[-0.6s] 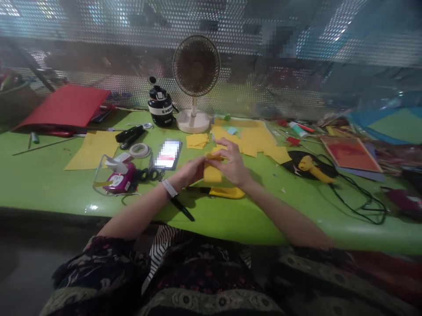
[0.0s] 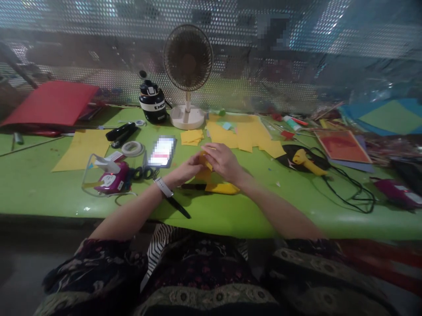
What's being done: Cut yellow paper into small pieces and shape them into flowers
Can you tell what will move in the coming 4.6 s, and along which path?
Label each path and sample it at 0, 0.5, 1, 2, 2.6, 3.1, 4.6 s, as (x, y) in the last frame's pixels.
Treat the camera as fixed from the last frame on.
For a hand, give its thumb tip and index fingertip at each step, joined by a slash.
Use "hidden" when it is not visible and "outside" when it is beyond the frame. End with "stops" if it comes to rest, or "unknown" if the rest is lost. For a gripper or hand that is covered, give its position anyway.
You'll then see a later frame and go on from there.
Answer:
small yellow paper piece: (206, 162) (205, 161) (206, 161) (209, 158) (204, 155) (210, 157) (205, 138)
left hand: (207, 169)/(212, 158) (209, 169)/(212, 159) (214, 167)/(215, 167) (215, 167)/(216, 166) (214, 166)/(214, 165) (216, 166)/(215, 172) (206, 153)/(204, 160)
right hand: (206, 155)/(199, 148) (206, 156)/(200, 149) (208, 152)/(202, 154) (200, 154)/(200, 156) (199, 156)/(198, 153) (213, 143)/(215, 148) (206, 152)/(214, 162)

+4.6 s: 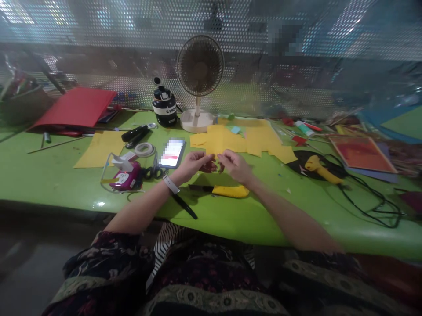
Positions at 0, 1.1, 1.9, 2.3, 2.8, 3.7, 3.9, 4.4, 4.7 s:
yellow and black utility knife: (222, 190) (227, 186) (252, 167) (252, 168) (253, 168) (240, 173) (240, 171) (236, 172) (236, 173)
small yellow paper piece: (215, 141) (200, 147) (208, 151) (209, 151) (209, 151) (214, 156) (213, 155) stops
left hand: (215, 155)/(212, 163) (200, 142)/(199, 144) (204, 147)/(202, 148) (204, 148)/(204, 149) (204, 148)/(203, 150) (212, 153)/(210, 153) (210, 152)/(208, 152) stops
right hand: (215, 155)/(222, 164) (223, 191)/(228, 185) (247, 166)/(236, 162) (246, 167)/(236, 164) (247, 167)/(236, 164) (235, 174)/(228, 170) (236, 174)/(228, 170) (232, 174)/(225, 171) (230, 175)/(224, 171)

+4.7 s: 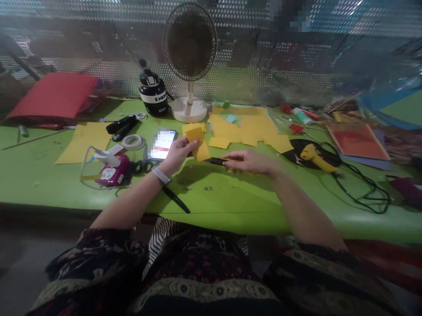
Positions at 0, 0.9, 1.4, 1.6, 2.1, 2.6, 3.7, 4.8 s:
yellow and black utility knife: (229, 164) (225, 181) stops
small yellow paper piece: (199, 145) (198, 154) (194, 169) stops
left hand: (200, 142)/(199, 142) (204, 150)/(203, 149) (204, 158)/(194, 153) (200, 140)/(195, 150) (205, 148)/(210, 151) (212, 157)/(213, 152) (213, 158)/(214, 154) (214, 155)/(209, 162)
right hand: (223, 166)/(217, 163) (215, 166)/(208, 159) (218, 157)/(211, 156) (218, 155)/(212, 152) (215, 154)/(217, 157) (214, 154)/(221, 154) (216, 151)/(220, 155) (212, 153)/(218, 160)

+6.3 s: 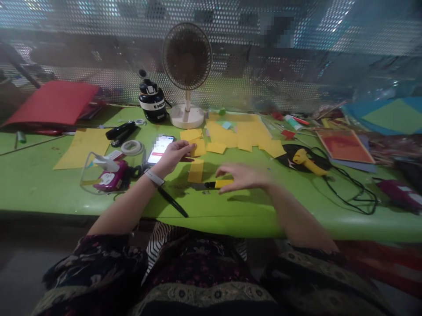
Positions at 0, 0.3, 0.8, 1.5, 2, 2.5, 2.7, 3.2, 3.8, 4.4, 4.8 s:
yellow and black utility knife: (222, 184) (224, 183) (234, 170) (232, 170) (228, 166) (227, 163) (226, 164) (227, 166) (223, 187) (219, 183) (219, 183)
small yellow paper piece: (196, 171) (196, 171) (196, 171) (196, 171) (196, 171) (196, 171) (196, 171) (196, 171) (196, 171) (196, 171) (186, 171)
small yellow paper piece: (197, 147) (195, 146) (193, 144) (196, 150) (201, 156) (200, 154) (200, 153) (202, 156) (204, 159) (223, 139) hidden
left hand: (197, 146)/(191, 150) (194, 145)/(189, 148) (190, 141)/(185, 147) (196, 146)/(191, 148) (204, 155)/(201, 157) (202, 152)/(199, 154) (202, 152)/(199, 153) (203, 154)/(201, 155) (205, 157)/(202, 159) (199, 150)/(199, 152) (194, 147)/(193, 148)
right hand: (218, 189)/(218, 179) (221, 189)/(220, 184) (228, 166)/(219, 165) (224, 166)/(214, 163) (218, 169)/(216, 168) (220, 168)/(215, 164) (218, 168)/(213, 165) (218, 170)/(212, 167) (216, 188)/(214, 186) (219, 141)/(224, 145) (197, 167)/(202, 162)

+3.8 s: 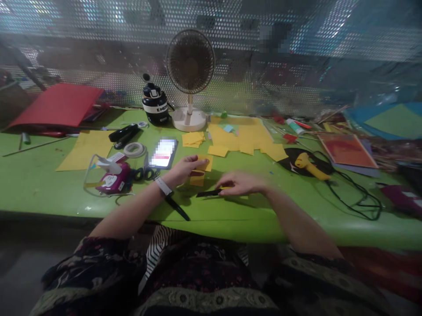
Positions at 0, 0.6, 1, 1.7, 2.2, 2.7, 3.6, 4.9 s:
small yellow paper piece: (197, 179) (197, 179) (194, 174) (192, 160) (205, 155) (207, 155) stops
small yellow paper piece: (206, 162) (225, 142) hidden hidden hidden hidden hidden hidden
left hand: (207, 160)/(204, 163) (201, 153)/(201, 155) (196, 150)/(196, 151) (200, 150)/(198, 154) (203, 152)/(207, 155) (209, 161)/(212, 159) (209, 164)/(211, 162) (210, 163)/(208, 167)
right hand: (218, 192)/(216, 190) (221, 145)/(226, 148) (198, 170)/(203, 165) (207, 157)/(200, 142) (208, 154)/(210, 158) (208, 157)/(213, 152) (209, 154)/(212, 158) (207, 157)/(215, 163)

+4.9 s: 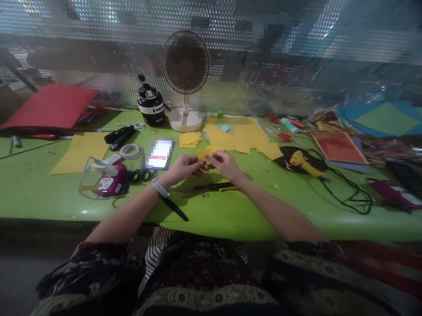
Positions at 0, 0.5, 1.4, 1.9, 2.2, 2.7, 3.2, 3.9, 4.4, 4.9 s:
yellow and black utility knife: (220, 186) (220, 186) (220, 186) (223, 186) (224, 173) (225, 154) (225, 155) (223, 159) stops
small yellow paper piece: (205, 157) (200, 158) (202, 157) (194, 147) (191, 146) (190, 146) (191, 148) (197, 156) stops
left hand: (208, 163)/(205, 167) (205, 166)/(204, 167) (202, 157)/(196, 161) (193, 148)/(187, 149) (190, 144)/(185, 149) (188, 143)/(186, 147) (190, 145)/(187, 150) (198, 152)/(196, 153) stops
right hand: (204, 157)/(212, 163) (203, 161)/(210, 166) (205, 164)/(209, 166) (222, 191)/(222, 184) (219, 176)/(219, 172) (224, 160)/(221, 155) (224, 161)/(221, 157) (223, 164)/(216, 159) stops

